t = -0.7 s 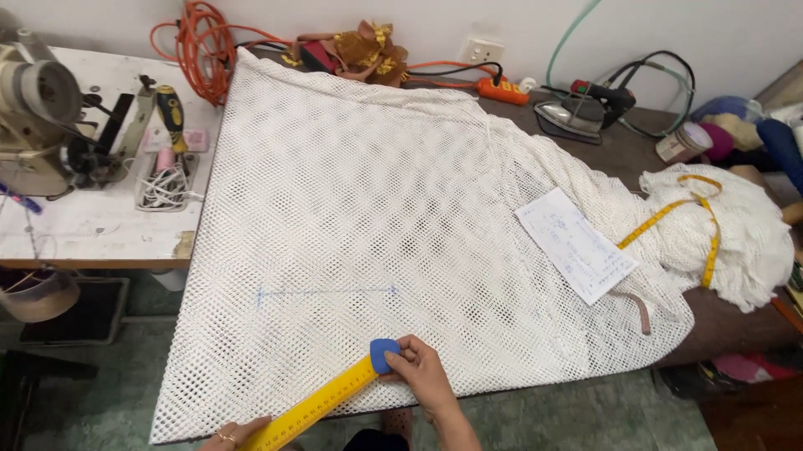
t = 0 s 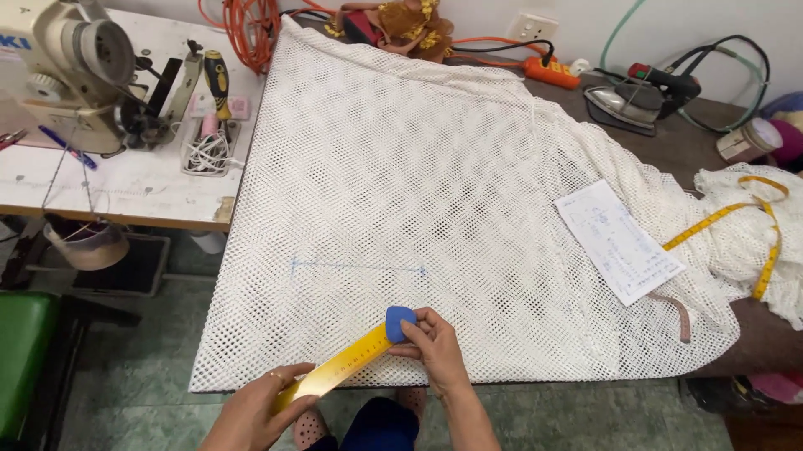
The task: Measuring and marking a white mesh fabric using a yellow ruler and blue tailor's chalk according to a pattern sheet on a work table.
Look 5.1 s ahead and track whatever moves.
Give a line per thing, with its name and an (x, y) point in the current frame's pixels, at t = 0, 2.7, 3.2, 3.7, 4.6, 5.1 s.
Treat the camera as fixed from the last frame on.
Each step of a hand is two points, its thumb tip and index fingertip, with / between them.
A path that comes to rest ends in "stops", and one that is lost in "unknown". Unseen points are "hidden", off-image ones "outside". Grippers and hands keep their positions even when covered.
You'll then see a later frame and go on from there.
yellow ruler: (329, 373) hidden hidden (325, 342) (251, 366) (289, 342)
blue tailor's chalk: (400, 323) (633, 270) (630, 274) (585, 265) (422, 187) (453, 221)
white paper pattern sheet: (619, 242) (608, 231) (606, 228) (556, 216) (370, 172) (360, 179)
right hand: (399, 325)/(402, 324) (638, 274)/(638, 278) (634, 275)/(638, 281) (588, 268)/(598, 276) (425, 191)/(433, 191) (456, 224)/(458, 222)

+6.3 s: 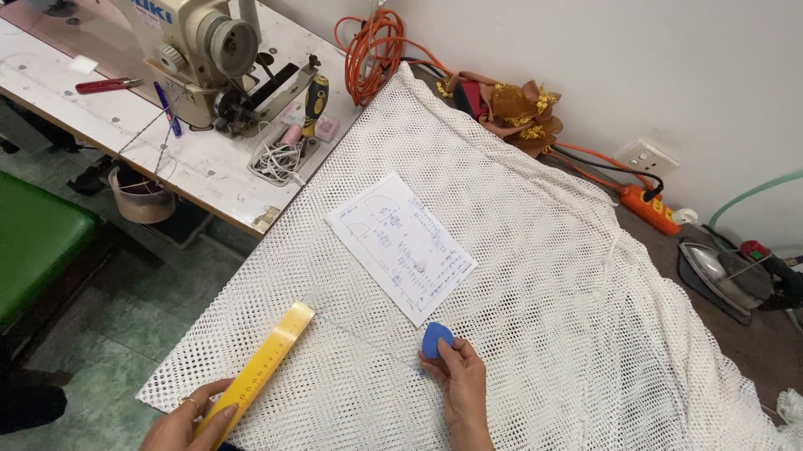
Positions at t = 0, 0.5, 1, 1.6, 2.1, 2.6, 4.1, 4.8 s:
yellow ruler: (255, 373) (263, 370) (263, 372) (262, 373) (192, 315) (152, 334) (238, 351) (265, 358)
blue tailor's chalk: (437, 340) (438, 341) (436, 342) (435, 341) (433, 341) (437, 342) (372, 362) (376, 358)
left hand: (234, 405)/(228, 385) (244, 399)/(239, 380) (243, 400)/(239, 382) (244, 402)/(239, 384) (175, 347)/(180, 330) outside/(17, 223) (189, 334)/(187, 321) (235, 333)/(235, 335)
right hand: (439, 343)/(442, 343) (440, 344)/(443, 343) (439, 344)/(441, 343) (437, 343)/(440, 344) (436, 343)/(440, 343) (440, 344)/(444, 345) (372, 367)/(376, 368) (375, 364)/(379, 367)

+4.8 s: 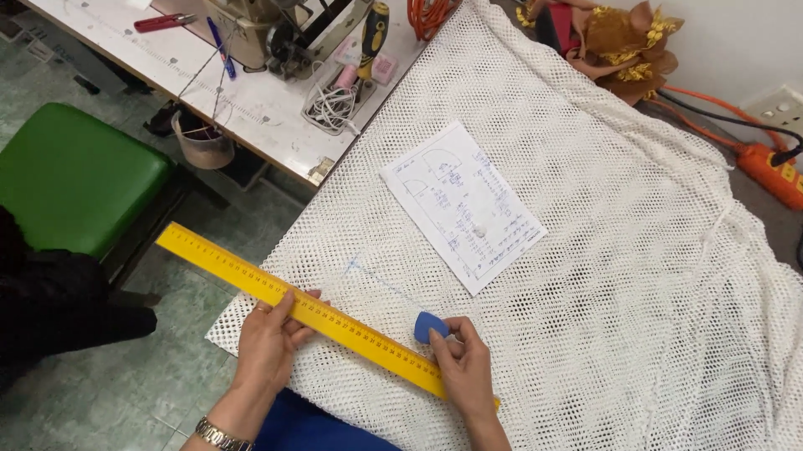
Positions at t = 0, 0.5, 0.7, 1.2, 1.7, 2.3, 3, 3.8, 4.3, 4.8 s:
yellow ruler: (320, 317) (316, 301) (310, 295) (228, 223) (320, 307) (318, 313) (318, 322) (315, 315) (301, 312) (309, 311)
blue tailor's chalk: (430, 327) (424, 325) (427, 323) (478, 308) (473, 311) (469, 309) (441, 271) (417, 260) (412, 262) (404, 258)
left hand: (291, 292)/(291, 292) (297, 275)/(298, 275) (284, 267)/(285, 267) (236, 231)/(236, 236) (309, 331)/(308, 331) (300, 341)/(302, 344) (302, 354)/(298, 331) (299, 349)/(297, 323) (287, 347)/(285, 319) (293, 346)/(291, 318)
right hand: (429, 333)/(432, 336) (423, 331)/(427, 332) (427, 330)/(430, 330) (481, 311)/(485, 311) (476, 315)/(480, 313) (472, 313)/(475, 312) (442, 272)/(445, 270) (416, 263)/(425, 261) (412, 268)/(414, 261) (404, 265)/(405, 257)

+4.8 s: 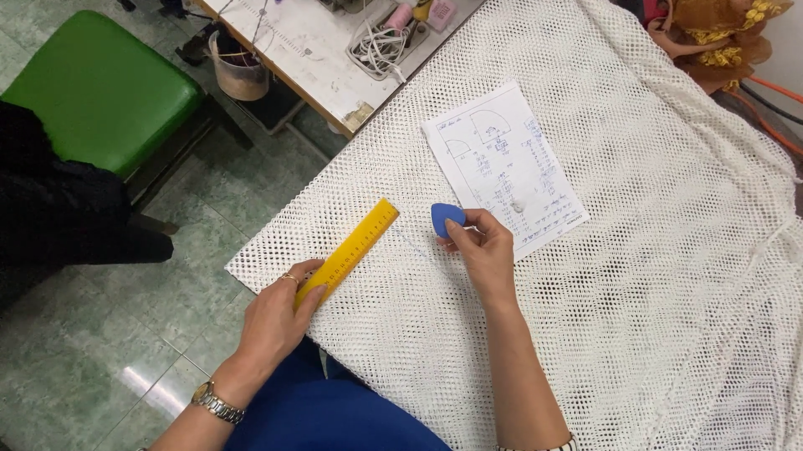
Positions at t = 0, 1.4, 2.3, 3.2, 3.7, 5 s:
yellow ruler: (341, 258) (345, 256) (344, 256) (343, 256) (308, 228) (421, 323)
blue tailor's chalk: (447, 219) (414, 216) (395, 236) (389, 243) (463, 301) (543, 322)
left hand: (321, 290)/(321, 263) (324, 290)/(322, 266) (321, 291)/(319, 268) (320, 290)/(318, 268) (287, 260)/(285, 239) (403, 357)/(396, 334)
right hand: (446, 226)/(448, 219) (416, 218)/(418, 217) (398, 243)/(399, 241) (389, 247)/(389, 248) (465, 305)/(467, 305) (545, 324)/(547, 324)

